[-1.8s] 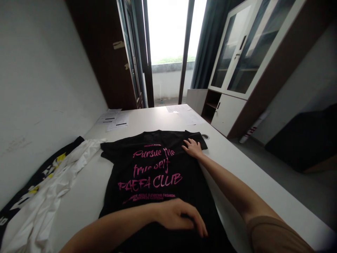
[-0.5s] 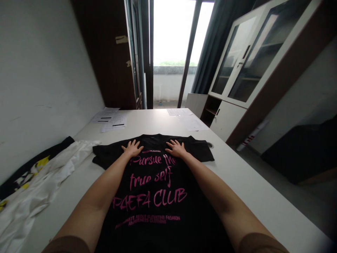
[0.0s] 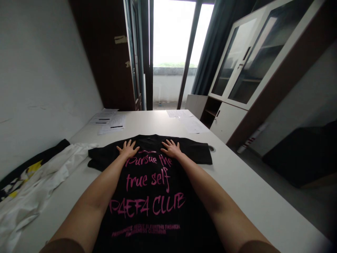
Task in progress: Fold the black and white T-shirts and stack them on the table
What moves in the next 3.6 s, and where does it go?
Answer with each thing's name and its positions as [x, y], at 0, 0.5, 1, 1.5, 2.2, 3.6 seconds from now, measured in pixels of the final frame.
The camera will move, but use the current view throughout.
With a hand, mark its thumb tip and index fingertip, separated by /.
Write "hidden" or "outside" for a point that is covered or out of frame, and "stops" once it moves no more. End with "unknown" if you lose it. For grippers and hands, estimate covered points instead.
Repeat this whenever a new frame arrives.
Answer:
black T-shirt with pink lettering: [151, 188] [148, 182] [146, 177] [145, 174] [145, 179] [148, 183]
left hand: [139, 147]/[135, 141] [136, 143]/[133, 139] [133, 141]/[131, 137] [137, 157]/[138, 151] [116, 174]/[116, 166] [169, 234]/[179, 216]

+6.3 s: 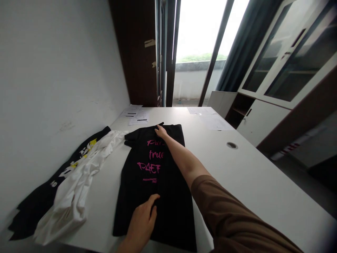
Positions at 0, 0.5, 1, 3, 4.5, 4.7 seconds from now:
black T-shirt with pink lettering: [158, 172] [157, 173] [155, 173] [169, 174] [166, 172] [167, 172]
left hand: [155, 207]/[161, 199] [134, 189]/[136, 182] [119, 188]/[118, 180] [170, 239]/[184, 229] [170, 228]/[179, 223] [169, 228]/[179, 223]
right hand: [155, 129]/[157, 125] [147, 142]/[147, 138] [127, 139]/[129, 136] unknown

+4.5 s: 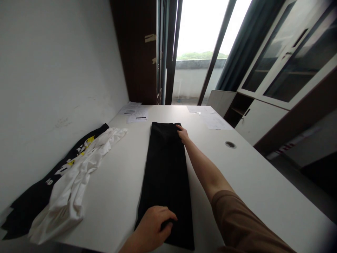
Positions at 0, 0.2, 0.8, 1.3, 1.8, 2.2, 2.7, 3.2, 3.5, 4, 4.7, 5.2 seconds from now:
black T-shirt with pink lettering: [165, 171] [165, 171] [166, 171] [165, 170] [166, 171] [166, 171] [166, 171] [166, 170] [167, 170] [169, 179] [164, 189] [163, 167]
left hand: [168, 227]/[177, 222] [167, 226]/[177, 222] [168, 228]/[177, 222] [178, 247]/[183, 210] [169, 230]/[177, 206] [166, 188]/[169, 175] [159, 200]/[166, 187] [137, 196]/[153, 190] [148, 203]/[158, 194] [149, 202]/[151, 207] [147, 166]/[153, 169] [151, 139]/[153, 141]
right hand: [179, 132]/[177, 126] [181, 134]/[179, 129] [167, 130]/[169, 125] [163, 140]/[164, 135] [180, 164]/[175, 158] [192, 207]/[181, 190] [180, 240]/[163, 214] [175, 211]/[170, 204] [180, 199]/[180, 199] [183, 210]/[177, 204] [174, 169]/[171, 166] [168, 142]/[168, 142]

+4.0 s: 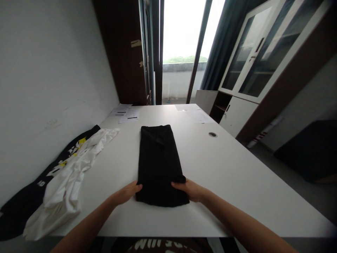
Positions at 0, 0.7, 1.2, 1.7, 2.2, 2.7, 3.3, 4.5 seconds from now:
black T-shirt with pink lettering: [160, 164] [156, 172] [155, 158] stops
left hand: [143, 185]/[145, 190] [140, 156]/[145, 158] [142, 134]/[145, 136] [144, 140]/[141, 135] [147, 141]/[147, 137] [153, 148]/[151, 142] [154, 151]/[154, 145] [154, 152]/[155, 147]
right hand: [171, 184]/[168, 183] [163, 154]/[161, 153] [158, 135]/[159, 136] [163, 137]/[162, 132] [163, 136]/[162, 134] [157, 146]/[158, 140] [159, 147]/[159, 142] [160, 147]/[160, 142]

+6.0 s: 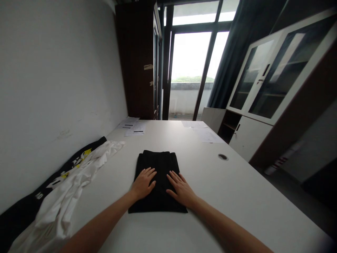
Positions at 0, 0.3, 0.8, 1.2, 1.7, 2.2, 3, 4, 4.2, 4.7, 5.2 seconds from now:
left hand: [155, 182]/[158, 172] [154, 194]/[156, 177] [154, 208]/[157, 181] [154, 215]/[157, 181] [143, 208]/[151, 180] [151, 188]/[152, 174] [155, 165]/[151, 158] [152, 160]/[148, 155] [153, 164]/[150, 157] [153, 177]/[154, 167] [150, 181]/[151, 169]
right hand: [166, 191]/[165, 175] [160, 199]/[156, 181] [160, 213]/[156, 183] [156, 212]/[155, 182] [167, 200]/[161, 181] [163, 193]/[158, 178] [162, 173]/[162, 165] [164, 159]/[166, 154] [163, 162]/[164, 155] [163, 174]/[163, 163] [164, 175]/[165, 164]

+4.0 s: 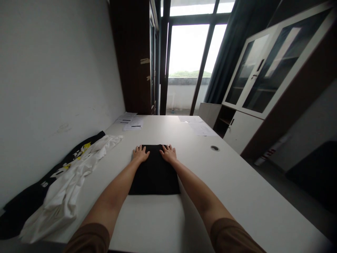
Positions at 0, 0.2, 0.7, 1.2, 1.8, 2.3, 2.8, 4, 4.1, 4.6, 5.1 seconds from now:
left hand: [150, 152]/[146, 147] [151, 156]/[148, 149] [150, 167]/[152, 158] [148, 170]/[149, 160] [153, 163]/[154, 156] [157, 156]/[155, 149] [154, 168]/[154, 159] [143, 167]/[142, 158] [145, 168]/[144, 159] [161, 196]/[166, 178] [163, 201]/[169, 182]
right hand: [161, 151]/[163, 146] [160, 154]/[161, 148] [159, 164]/[160, 155] [160, 165]/[162, 155] [158, 164]/[160, 155] [162, 162]/[165, 154] [164, 160]/[166, 152] [157, 166]/[157, 158] [157, 168]/[156, 159] [165, 160]/[166, 154] [166, 160]/[166, 154]

